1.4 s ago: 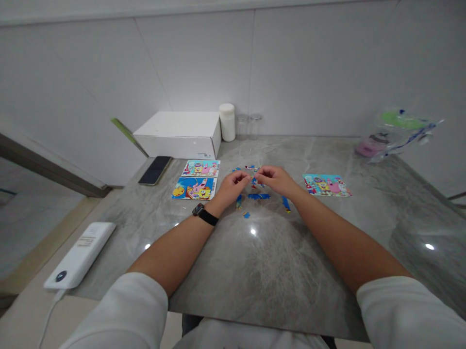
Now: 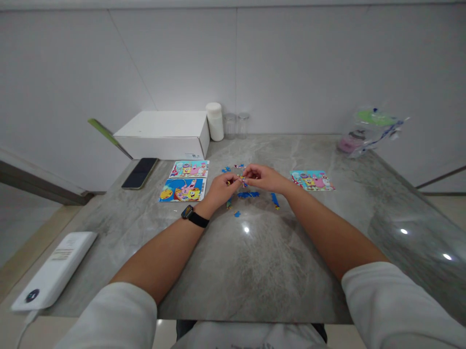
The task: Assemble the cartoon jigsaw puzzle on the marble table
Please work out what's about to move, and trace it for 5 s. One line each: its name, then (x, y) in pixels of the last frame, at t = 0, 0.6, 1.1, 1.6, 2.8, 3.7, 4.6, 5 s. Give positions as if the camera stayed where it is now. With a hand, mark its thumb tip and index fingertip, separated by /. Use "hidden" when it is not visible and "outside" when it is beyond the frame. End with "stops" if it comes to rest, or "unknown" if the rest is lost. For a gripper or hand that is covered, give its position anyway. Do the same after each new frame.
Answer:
blue, white and pink puzzle piece: (243, 179) (265, 189) (267, 192) (267, 193) (267, 192) (268, 191) (255, 181) (254, 184)
left hand: (242, 180)/(240, 186) (254, 203)/(258, 197) (263, 218)/(268, 211) (264, 220)/(268, 213) (264, 220)/(267, 213) (261, 213)/(264, 211) (212, 170)/(217, 168) (217, 174)/(221, 172)
right hand: (242, 182)/(243, 179) (269, 190)/(267, 191) (270, 194)/(269, 195) (269, 197)/(269, 195) (270, 194)/(267, 195) (274, 194)/(269, 194) (257, 180)/(254, 179) (255, 186)/(254, 185)

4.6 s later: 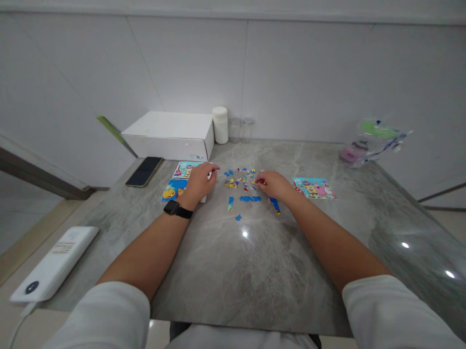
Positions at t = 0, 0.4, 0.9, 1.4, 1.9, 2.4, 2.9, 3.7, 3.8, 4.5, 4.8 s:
blue, white and pink puzzle piece: (256, 185) (256, 188) (247, 183) (248, 182) (248, 182) (247, 183) (248, 186) (258, 210) (257, 214) (261, 218) hidden
left hand: (215, 172)/(220, 170) (220, 176)/(224, 174) (243, 183)/(243, 183) (246, 187)/(245, 190) (246, 186)/(245, 191) (246, 187)/(243, 191) (246, 188)/(244, 193) (238, 185)/(240, 187) stops
right hand: (259, 184)/(256, 184) (257, 190)/(256, 189) (249, 185)/(248, 185) (249, 178)/(247, 179) (248, 184)/(248, 179) (247, 185)/(247, 182) (247, 187)/(247, 185) (260, 207)/(255, 209) (259, 210)/(254, 213) (263, 220)/(260, 216) (264, 219)/(264, 218)

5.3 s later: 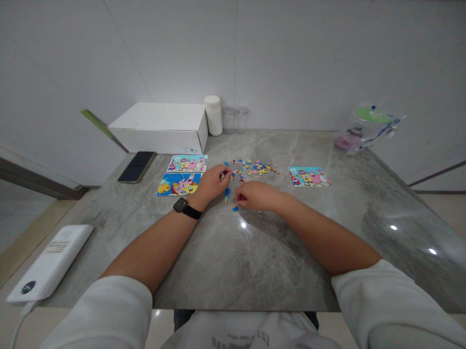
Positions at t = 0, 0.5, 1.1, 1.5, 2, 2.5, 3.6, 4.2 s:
blue patterned puzzle piece: hidden hidden hidden hidden hidden hidden (265, 167) (240, 175)
left hand: (231, 174)/(232, 175) (229, 173)/(230, 175) (219, 166)/(223, 162) (219, 171)/(225, 164) (232, 180)/(235, 179) (232, 181)/(236, 179) (230, 176)/(234, 173) (238, 179)/(236, 180)
right hand: (238, 205)/(239, 203) (241, 210)/(240, 210) (271, 163)/(269, 163) (270, 170)/(267, 169) (270, 171)/(266, 170) (275, 171)/(271, 169) (266, 166)/(265, 165) (241, 177)/(239, 176)

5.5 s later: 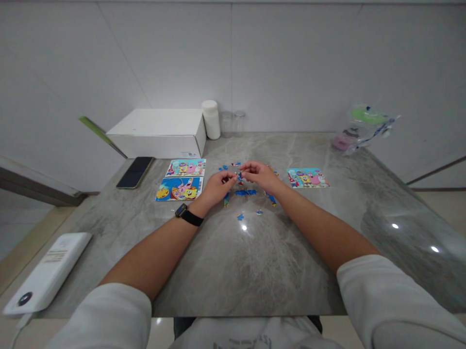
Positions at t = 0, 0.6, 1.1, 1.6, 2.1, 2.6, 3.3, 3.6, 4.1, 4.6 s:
blue patterned puzzle piece: (240, 176) (239, 173) (251, 187) (243, 209) (245, 214) stops
left hand: (237, 178)/(237, 180) (238, 184)/(236, 172) (242, 192)/(241, 186) (245, 213)/(240, 205) (236, 214)/(237, 208) (240, 221)/(241, 222) (240, 222)/(242, 221) (240, 221)/(241, 220) (240, 222)/(241, 222) (240, 226)/(241, 226)
right hand: (240, 176)/(240, 170) (238, 177)/(238, 169) (249, 190)/(246, 180) (245, 212)/(243, 212) (250, 215)/(245, 215) (249, 218)/(245, 218) (249, 215)/(246, 213) (249, 219)/(247, 220) stops

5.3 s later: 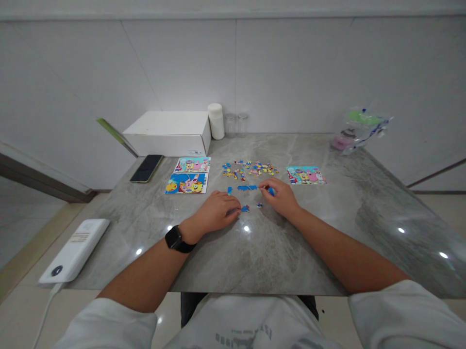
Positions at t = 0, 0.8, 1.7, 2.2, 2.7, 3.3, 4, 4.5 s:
left hand: (241, 212)/(242, 212) (231, 195)/(233, 196) (233, 171)/(234, 171) (235, 170)/(244, 170) (219, 152)/(222, 147) (222, 162)/(225, 160) (227, 162)/(230, 161) (239, 163)/(237, 168)
right hand: (262, 189)/(258, 190) (263, 187)/(258, 185) (273, 180)/(268, 178) (276, 178)/(272, 176) (270, 163)/(267, 160) (248, 167)/(247, 166) (250, 167)/(248, 167) (243, 162)/(243, 164)

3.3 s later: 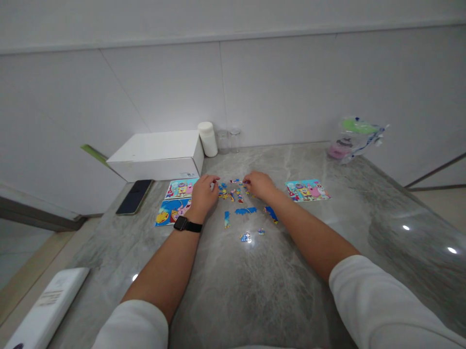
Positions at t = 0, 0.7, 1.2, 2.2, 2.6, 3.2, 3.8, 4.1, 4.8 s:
yellow and blue puzzle piece: hidden (246, 185) (237, 189) (229, 239) stops
mostly yellow puzzle piece: hidden hidden hidden hidden hidden hidden (226, 187) (236, 189) (279, 236)
left hand: (217, 183)/(220, 180) (222, 184)/(226, 181) (235, 190)/(233, 194) (224, 236)/(222, 240) (212, 200)/(212, 202) (221, 192)/(221, 190) (224, 189)/(224, 188) (235, 190)/(233, 191) (277, 229)/(277, 233)
right hand: (246, 185)/(244, 184) (247, 185)/(245, 185) (239, 189)/(239, 189) (268, 187)/(263, 186) (266, 188)/(260, 187) (269, 185)/(263, 185) stops

